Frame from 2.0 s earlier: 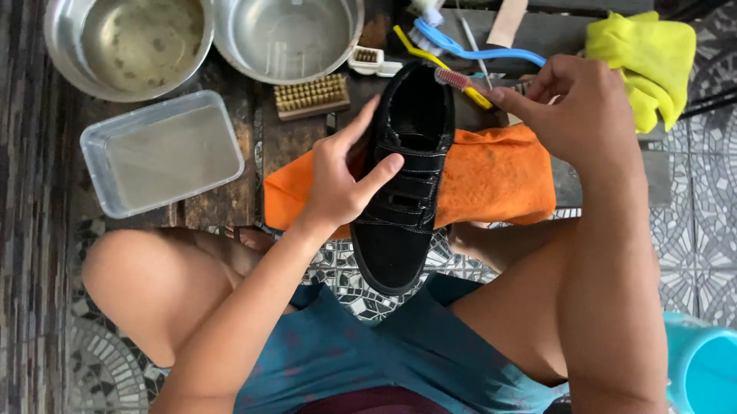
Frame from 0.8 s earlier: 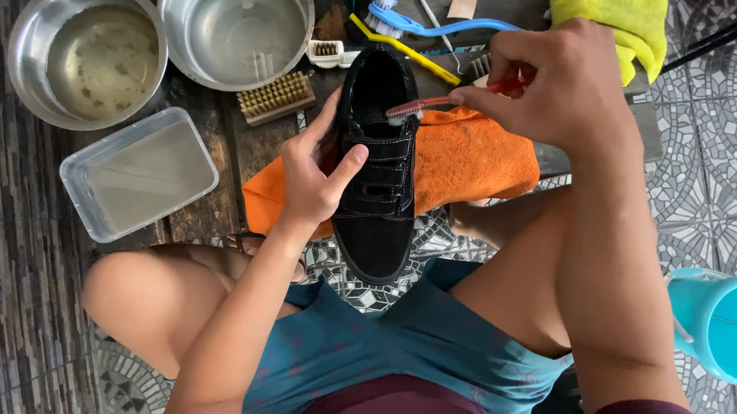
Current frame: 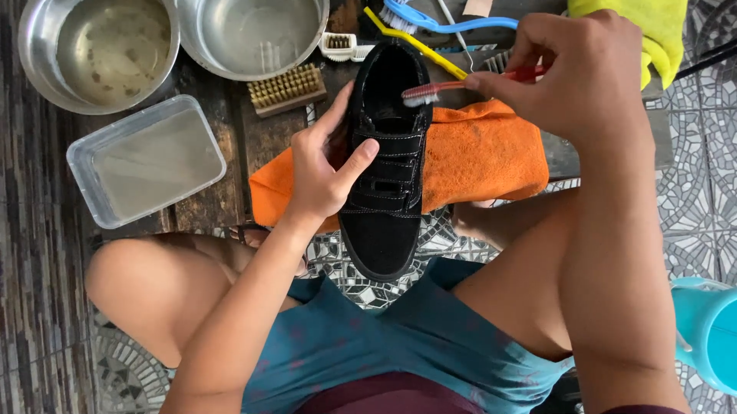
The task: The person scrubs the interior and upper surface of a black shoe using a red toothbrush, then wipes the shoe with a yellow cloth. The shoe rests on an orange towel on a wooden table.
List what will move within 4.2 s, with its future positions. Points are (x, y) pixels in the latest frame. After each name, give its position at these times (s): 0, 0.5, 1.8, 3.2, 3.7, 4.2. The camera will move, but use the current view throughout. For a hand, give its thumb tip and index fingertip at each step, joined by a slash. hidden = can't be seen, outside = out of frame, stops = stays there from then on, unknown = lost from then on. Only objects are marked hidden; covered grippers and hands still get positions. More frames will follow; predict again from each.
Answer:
red toothbrush: (472, 83) (471, 97) (466, 99) (501, 55) (496, 36) (480, 56)
right hand: (473, 77)/(529, 78) (470, 94)/(519, 92) (461, 96)/(512, 91) (511, 55)/(529, 43) (501, 11)/(513, 22) (476, 31)/(481, 61)

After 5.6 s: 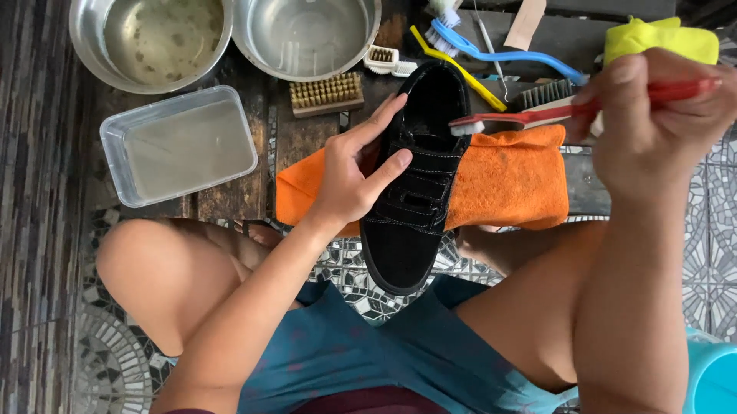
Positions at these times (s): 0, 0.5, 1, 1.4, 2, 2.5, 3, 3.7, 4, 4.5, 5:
red toothbrush: (570, 110) (537, 116) (556, 114) (551, 103) (556, 84) (550, 72) (549, 71) (544, 71) (541, 67) (533, 69) (529, 80)
right hand: (624, 48)/(581, 104) (560, 61)/(541, 116) (603, 53)/(555, 115) (583, 37)/(551, 96) (612, 10)/(565, 67) (597, 5)/(555, 60) (603, 6)/(557, 61) (582, 52)/(553, 66) (564, 56)/(556, 64) (527, 63)/(538, 65) (517, 70)/(533, 69)

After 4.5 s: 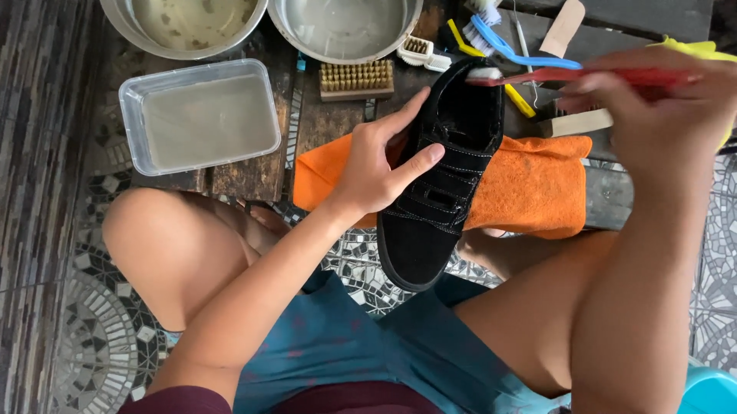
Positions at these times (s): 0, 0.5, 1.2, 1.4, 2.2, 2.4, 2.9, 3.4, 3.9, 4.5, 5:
red toothbrush: (578, 76) (574, 86) (549, 79) (549, 78) (551, 50) (554, 42) (521, 58) (524, 63) (512, 82) (558, 76) (487, 86)
right hand: (573, 69)/(584, 72) (563, 74)/(581, 76) (529, 73)/(546, 75) (533, 68)/(548, 75) (573, 14)/(537, 49) (586, 5)/(550, 32) (530, 33)/(509, 67) (536, 33)/(503, 76) (534, 52)/(496, 86) (622, 56)/(561, 65) (505, 58)/(473, 83)

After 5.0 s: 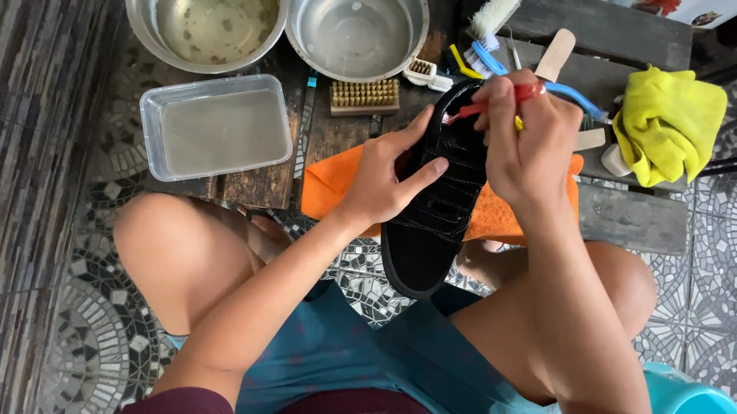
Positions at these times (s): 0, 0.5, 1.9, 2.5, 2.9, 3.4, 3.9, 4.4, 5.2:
red toothbrush: (489, 105) (497, 108) (543, 88) (499, 134) (498, 132) (509, 113) (500, 128) (527, 108) (510, 112)
left hand: (443, 163)/(435, 106) (443, 162)/(434, 104) (443, 161)/(432, 104) (444, 163)/(435, 104) (444, 162)/(413, 85) (444, 163)/(415, 88) (443, 162)/(416, 87) (443, 162)/(417, 89) (449, 162)/(422, 91)
right hand: (506, 80)/(476, 102) (516, 83)/(480, 112) (623, 113)/(613, 103) (535, 139)/(516, 139) (506, 131)/(524, 136) (511, 107)/(543, 123) (507, 126)/(535, 132) (528, 105)/(565, 117) (523, 118)/(545, 118)

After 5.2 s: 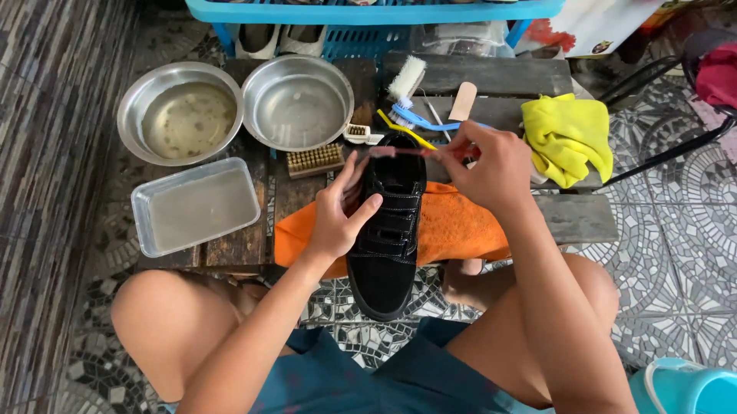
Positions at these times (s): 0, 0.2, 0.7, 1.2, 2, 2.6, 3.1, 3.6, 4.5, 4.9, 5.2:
red toothbrush: (426, 153) (418, 163) (431, 148) (422, 159) (463, 134) (439, 148) (454, 146) (456, 136) (454, 148) stops
left hand: (384, 199)/(356, 149) (383, 198)/(356, 150) (383, 198)/(357, 150) (383, 199)/(356, 151) (384, 199)/(357, 150) (382, 198)/(356, 151) (382, 196)/(355, 150) (383, 199)/(355, 150) (379, 200)/(359, 154) (400, 226)/(368, 155) (400, 221)/(372, 155)
right hand: (438, 155)/(452, 152) (432, 163)/(446, 160) (442, 153)/(457, 150) (433, 160)/(450, 159) (474, 137)/(489, 134) (452, 148)/(465, 146) (470, 150)/(480, 140) (471, 124)/(475, 122) (462, 135)/(472, 139) stops

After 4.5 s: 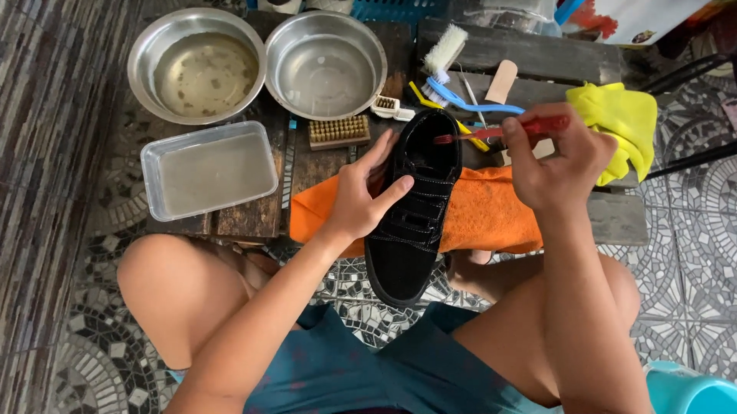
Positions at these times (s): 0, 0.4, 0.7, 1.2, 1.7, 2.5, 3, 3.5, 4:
red toothbrush: (499, 131) (503, 134) (500, 136) (512, 140) (494, 146) (504, 141) (540, 132) (530, 134) (508, 130)
black shoe: (415, 207) (416, 207) (416, 206) (416, 205) (416, 207) (419, 203) (421, 193) stops
left hand: (411, 181)/(391, 128) (431, 211)/(400, 130) (431, 206)/(405, 131) (430, 205)/(404, 130) (431, 200)/(405, 130) stops
right hand: (510, 117)/(520, 123) (518, 117)/(523, 123) (514, 116)/(517, 123) (519, 126)/(527, 133) (494, 139)/(504, 137) (507, 137)/(503, 137) (549, 119)/(541, 120) (540, 117)/(541, 124) (518, 118)/(516, 127)

